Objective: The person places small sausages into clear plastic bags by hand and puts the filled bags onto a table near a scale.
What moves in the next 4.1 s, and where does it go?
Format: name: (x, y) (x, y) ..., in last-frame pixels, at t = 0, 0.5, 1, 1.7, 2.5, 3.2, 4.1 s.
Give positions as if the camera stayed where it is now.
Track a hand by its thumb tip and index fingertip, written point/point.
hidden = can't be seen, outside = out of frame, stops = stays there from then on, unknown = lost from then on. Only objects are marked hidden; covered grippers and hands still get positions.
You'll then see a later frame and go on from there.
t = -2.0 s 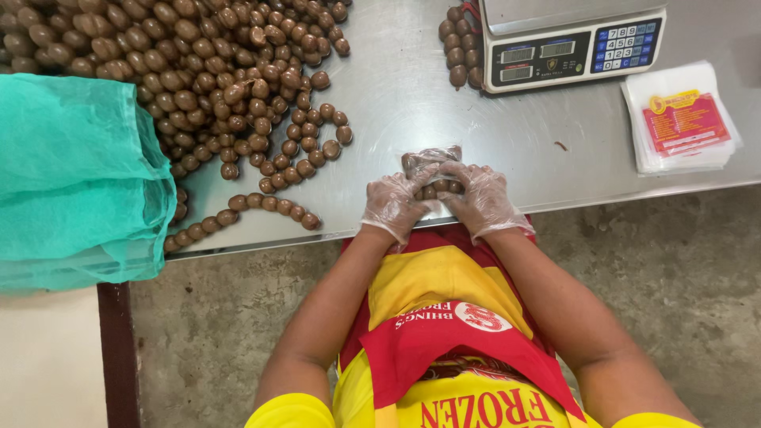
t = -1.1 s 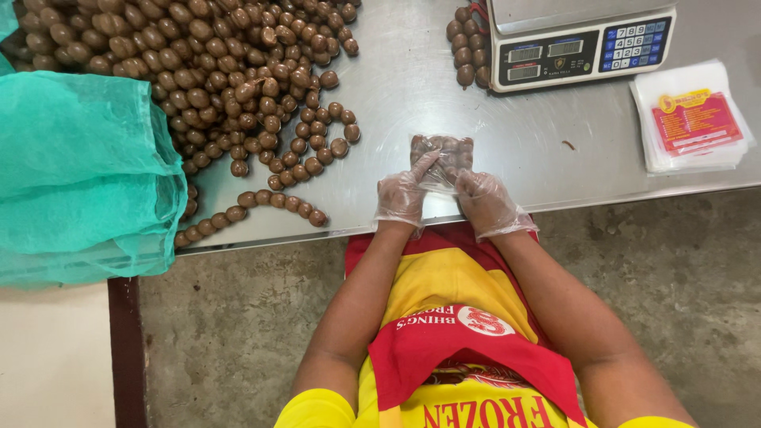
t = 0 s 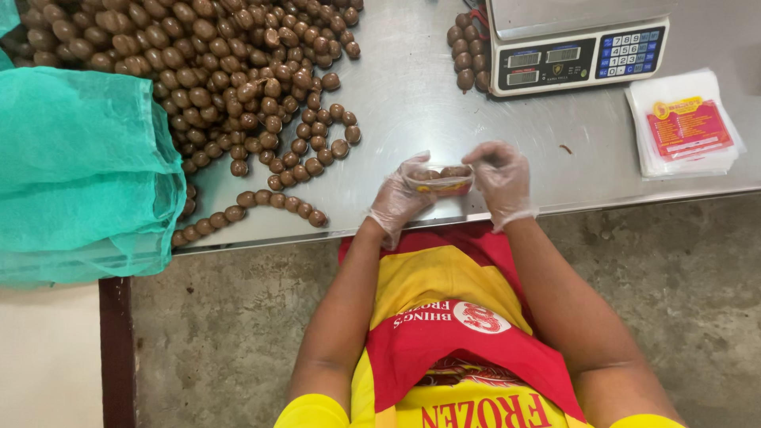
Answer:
filled plastic bag of sausages: (440, 181) (434, 202) (445, 202) (496, 163) outside outside hidden
string of small sausages: (321, 147) (321, 147) (321, 147) (321, 147) (321, 147) (321, 147) (341, 162)
left hand: (442, 193)/(435, 155) (425, 209)/(434, 199) (427, 206)/(428, 200) (478, 153)/(478, 141) (534, 151)/(540, 142) (534, 139)/(533, 130) (393, 169)/(372, 164)
right hand: (473, 161)/(469, 159) (445, 199)/(458, 187) (451, 189)/(442, 158) (514, 150)/(499, 143) outside outside (450, 188)/(447, 181)

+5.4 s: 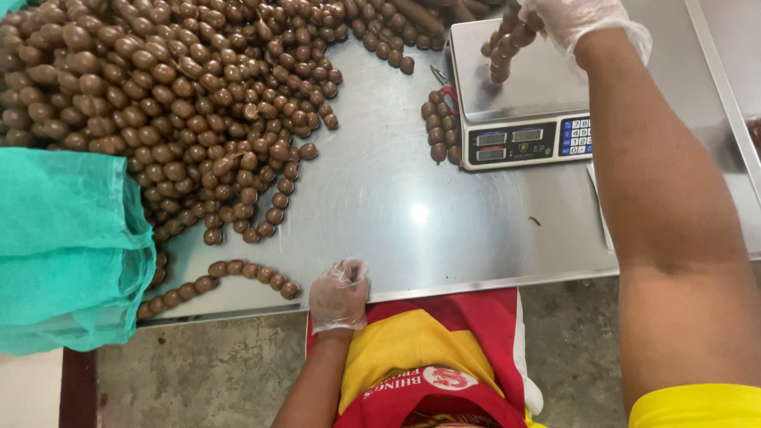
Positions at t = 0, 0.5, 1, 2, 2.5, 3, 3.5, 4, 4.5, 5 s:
string of small sausages: (507, 43) (547, 58) (547, 58) (406, 209) (405, 252) (422, 259) (417, 266) (420, 275) (396, 270) (396, 270)
left hand: (363, 270)/(359, 267) (361, 260)/(354, 256) (361, 257)/(355, 254) (417, 198)/(422, 197) (375, 257)/(385, 237) (406, 274)/(404, 229) (409, 288)/(403, 252) (404, 291)/(406, 257) (369, 284)/(354, 256) (371, 278)/(358, 256)
right hand: (518, 10)/(509, 35) (613, 36)/(628, 38) (580, 43)/(610, 26) (411, 214)/(404, 216) (420, 263)/(410, 236) (441, 278)/(425, 255) (418, 296)/(435, 281) (425, 311)/(425, 291) (600, 233)/(636, 210) (650, 215)/(650, 219)

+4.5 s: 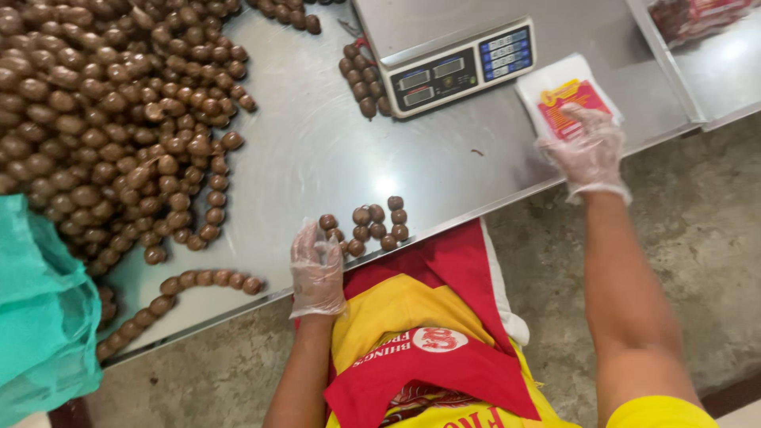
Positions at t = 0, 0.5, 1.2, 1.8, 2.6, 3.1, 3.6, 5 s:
clear plastic bag with red and yellow label: (571, 105) (565, 112) (507, 181) (414, 198) (413, 210) (366, 201) (378, 223) (393, 312)
left hand: (336, 246)/(314, 223) (336, 239)/(318, 222) (482, 186)/(472, 132) (388, 207)/(363, 182) (405, 234)/(411, 229) (376, 239)/(382, 216) (377, 255)/(371, 204) (364, 299)/(370, 308)
right hand: (540, 143)/(566, 112) (582, 118)/(584, 122) (510, 152)/(513, 146) (412, 231)/(416, 235) (397, 221)/(394, 229) (413, 208)/(411, 223) (380, 277)/(380, 220) (418, 295)/(417, 300)

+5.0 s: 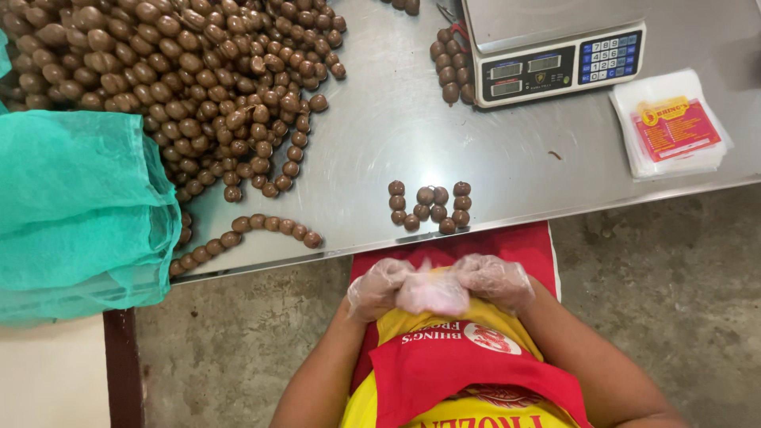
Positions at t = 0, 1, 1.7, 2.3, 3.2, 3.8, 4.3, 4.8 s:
string of small sausages: (429, 206) (429, 206) (433, 217) (417, 209) (415, 209) (412, 195) (409, 188) (414, 189)
clear plastic bag with red and yellow label: (432, 291) (422, 161) (427, 181) (415, 186) (413, 191) stops
left hand: (406, 274)/(410, 283) (409, 163)/(392, 158) (421, 218)/(417, 197) (411, 202)/(408, 189) (412, 207)/(395, 196) (406, 223)/(411, 189) (412, 220)/(415, 183) (416, 220)/(412, 189)
right hand: (461, 279)/(459, 284) (448, 208)/(435, 187) (443, 200)/(448, 197) (418, 222)/(421, 186) (425, 241)/(418, 195) (425, 222)/(424, 190) (432, 214)/(425, 199) (450, 211)/(449, 207)

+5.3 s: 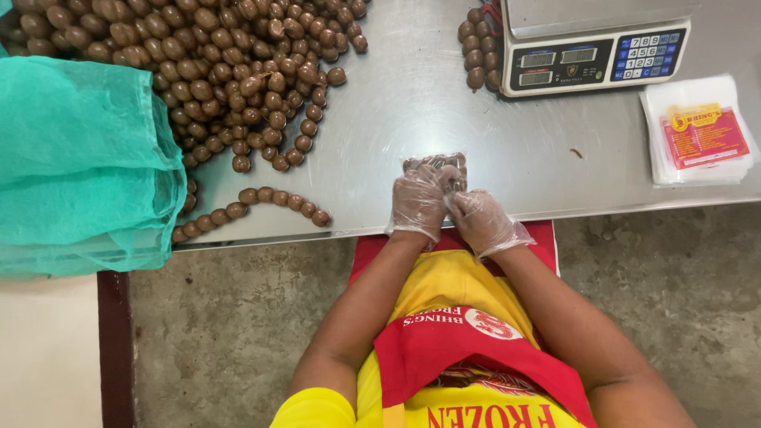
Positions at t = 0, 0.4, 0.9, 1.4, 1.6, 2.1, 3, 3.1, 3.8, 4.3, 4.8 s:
string of small sausages: (438, 174) (434, 176) (436, 175) (440, 191) (434, 190) hidden hidden hidden (592, 164) outside hidden
clear plastic bag with red and yellow label: (438, 177) (434, 181) (436, 180) (438, 195) (433, 194) (434, 210) (447, 227) (445, 220) (596, 160) outside outside
left hand: (445, 184)/(452, 175) (426, 210)/(418, 193) (409, 203)/(420, 189) (385, 183)/(397, 169) (428, 217)/(408, 165) (433, 206)/(428, 190) (446, 243)/(447, 209) (443, 230)/(449, 200) (509, 187)/(506, 161) (511, 176)/(511, 172) (501, 163)/(500, 156)
right hand: (448, 206)/(455, 211) (444, 206)/(451, 205) (464, 203)/(461, 196) (464, 178)/(463, 168) (459, 184)/(460, 174) (434, 212)/(437, 186) (436, 201)/(427, 186) (447, 188)/(443, 173) (624, 153)/(597, 148) outside outside

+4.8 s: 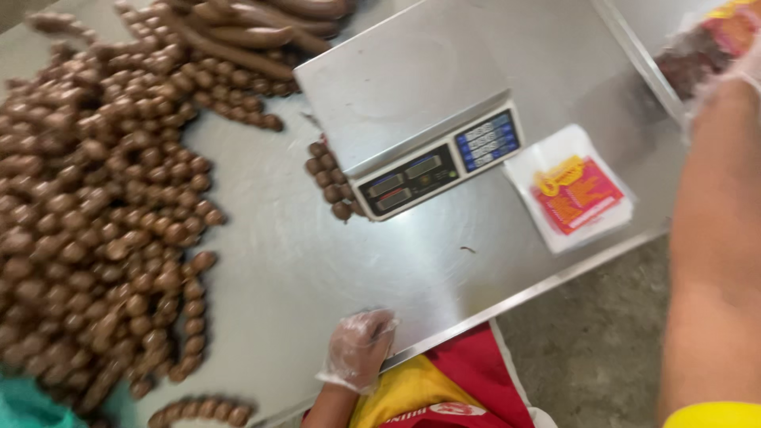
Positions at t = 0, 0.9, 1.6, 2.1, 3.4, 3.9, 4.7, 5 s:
string of small sausages: (194, 329) (220, 305) (321, 343) (349, 349) (345, 217) (378, 97) (403, 77) (366, 95)
left hand: (390, 325)/(387, 317) (222, 352)/(203, 327) (290, 365)/(295, 340) (346, 407)/(322, 357) (311, 365)/(298, 342) (314, 356)/(300, 334) (310, 341)/(295, 320) (320, 339)/(300, 317)
right hand: (717, 90)/(722, 96) (403, 366)/(399, 353) (344, 348)/(328, 331) (364, 342)/(354, 325) (318, 205)/(308, 198) (408, 55)/(393, 56) (444, 56)/(457, 55) (393, 113)/(382, 93)

